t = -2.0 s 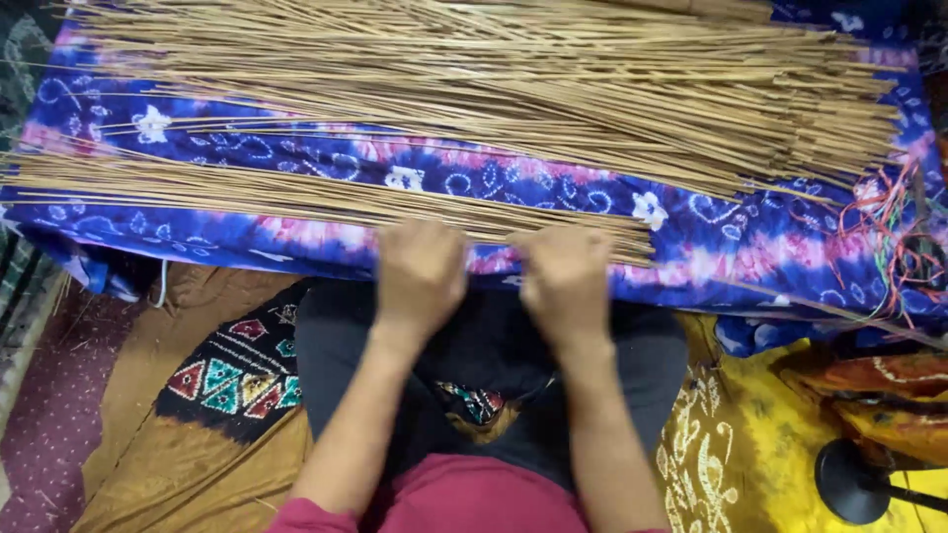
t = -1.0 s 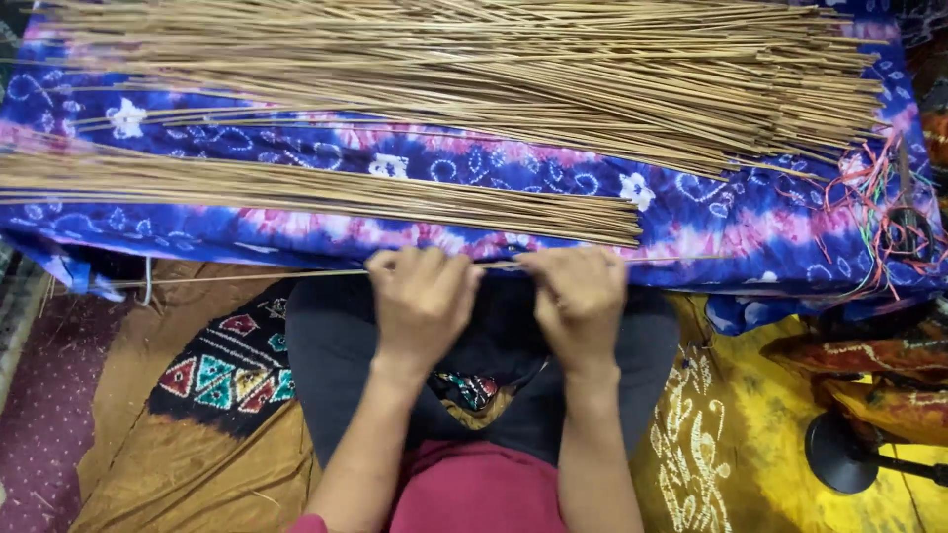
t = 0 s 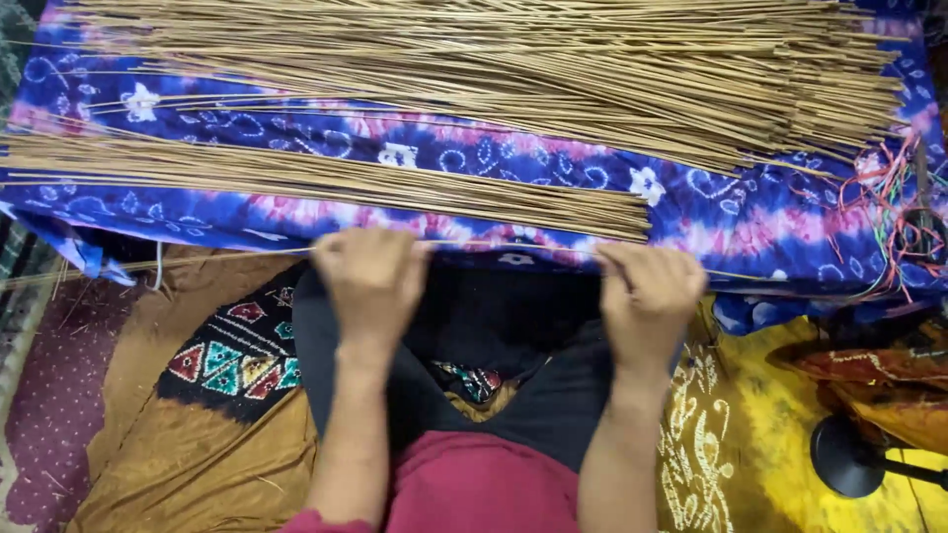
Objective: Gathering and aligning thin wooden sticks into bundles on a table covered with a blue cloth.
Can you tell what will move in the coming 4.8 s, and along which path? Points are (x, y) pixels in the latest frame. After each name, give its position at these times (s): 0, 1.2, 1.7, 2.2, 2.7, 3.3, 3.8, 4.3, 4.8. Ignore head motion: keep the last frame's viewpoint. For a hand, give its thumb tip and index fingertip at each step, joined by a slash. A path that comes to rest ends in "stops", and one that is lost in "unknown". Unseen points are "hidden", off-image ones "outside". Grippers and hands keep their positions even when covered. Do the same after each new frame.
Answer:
single thin wooden stick: (430, 243) (432, 239) (428, 229) (424, 233) (421, 262) (429, 262) (440, 250) (440, 249) (436, 261)
left hand: (423, 239)/(415, 244) (414, 237)/(404, 244) (380, 229)/(350, 235) (372, 229)/(354, 244) (476, 264)/(456, 274) (478, 265)/(467, 268) (448, 249)/(430, 255) (446, 247)/(430, 256) (474, 254)/(461, 270)
right hand: (597, 254)/(594, 256) (588, 257)/(589, 259) (645, 255)/(644, 258) (611, 261)/(612, 265) (510, 272)/(513, 277) (537, 267)/(531, 277) (570, 260)/(565, 260) (560, 265)/(557, 269) (537, 262)/(531, 268)

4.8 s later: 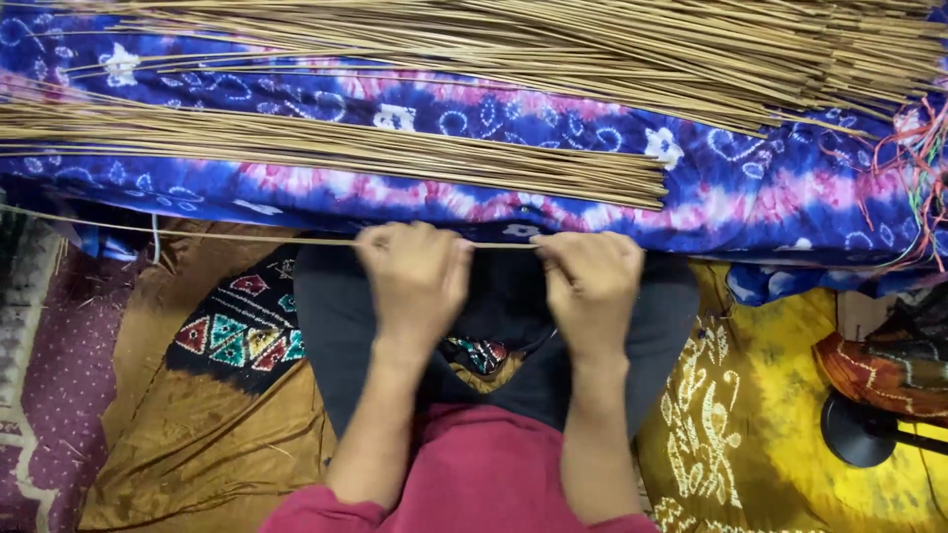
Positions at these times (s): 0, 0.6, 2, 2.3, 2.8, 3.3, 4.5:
single thin wooden stick: (430, 244) (442, 225) hidden hidden hidden hidden hidden
left hand: (470, 236)/(456, 253) (392, 219)/(376, 231) (465, 185)/(432, 146) (464, 186)/(424, 164) (466, 193)/(420, 167) (465, 192)/(425, 161) (448, 128)/(428, 154)
right hand: (537, 243)/(531, 250) (614, 240)/(610, 241) (609, 212)/(628, 169) (611, 219)/(629, 188) (615, 238)/(635, 221) (632, 221)/(643, 205) (640, 197)/(652, 130)

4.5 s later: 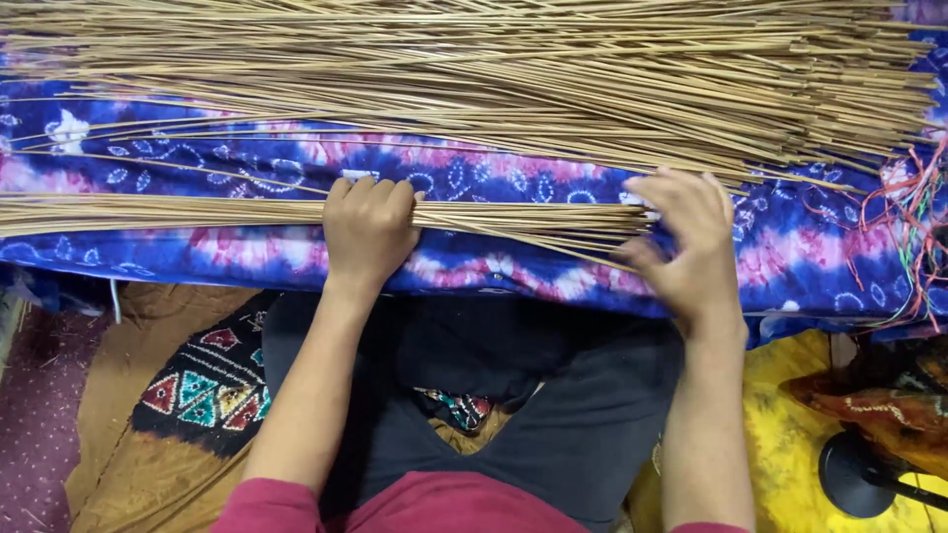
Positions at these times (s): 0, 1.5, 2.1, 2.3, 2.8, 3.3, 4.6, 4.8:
left hand: (421, 183)/(401, 208) (449, 213)/(412, 217) (427, 206)/(403, 210) (424, 210)/(404, 209) (432, 193)/(398, 216) (399, 212)/(380, 223) (411, 203)/(399, 224) (445, 228)/(427, 212)
right hand: (609, 255)/(622, 185) (606, 222)/(606, 214) (732, 173)/(674, 144) (686, 181)/(633, 173) (573, 271)/(582, 229) (598, 224)/(617, 232) (559, 252)/(574, 228) (578, 244)/(591, 229)

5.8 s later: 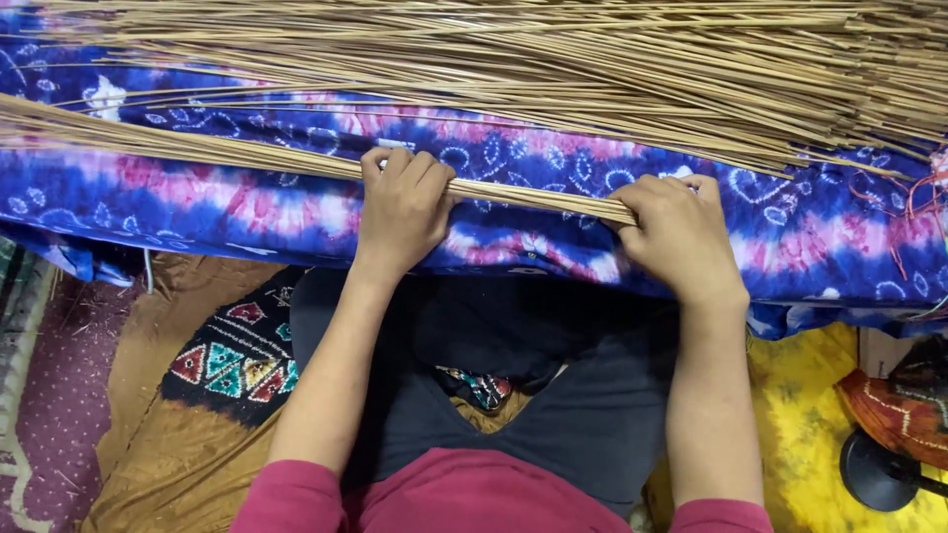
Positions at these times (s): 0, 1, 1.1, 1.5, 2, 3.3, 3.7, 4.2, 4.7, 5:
right hand: (622, 223)/(613, 212) (612, 210)/(606, 201) (613, 212)/(610, 200) (620, 208)/(617, 201) (623, 213)/(613, 201) (608, 219)/(600, 183) (606, 215)/(598, 200) (626, 214)/(611, 193) (618, 220)/(602, 200) (614, 228)/(600, 202)

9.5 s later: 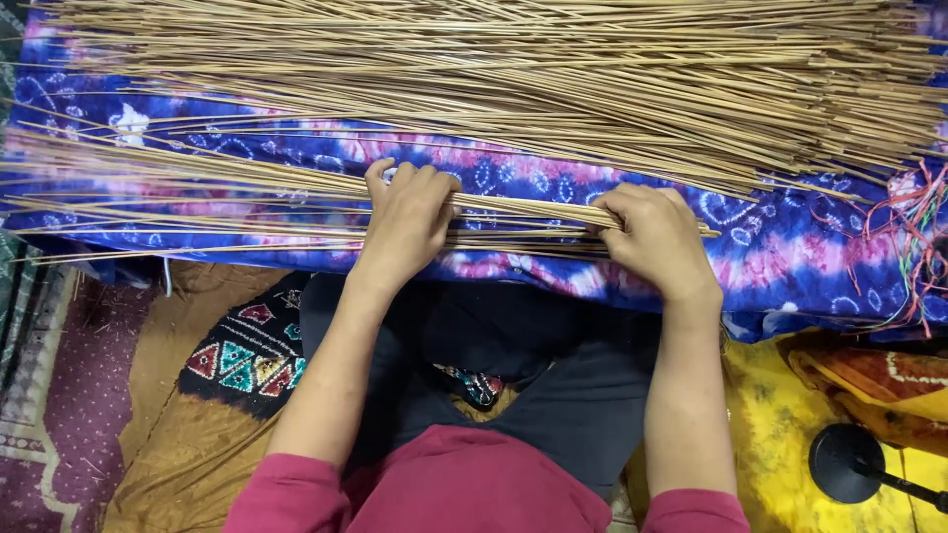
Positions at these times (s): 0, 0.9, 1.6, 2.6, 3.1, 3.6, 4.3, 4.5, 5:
right hand: (609, 235)/(595, 219) (607, 236)/(591, 216) (610, 236)/(593, 214) (591, 232)/(576, 213) stops

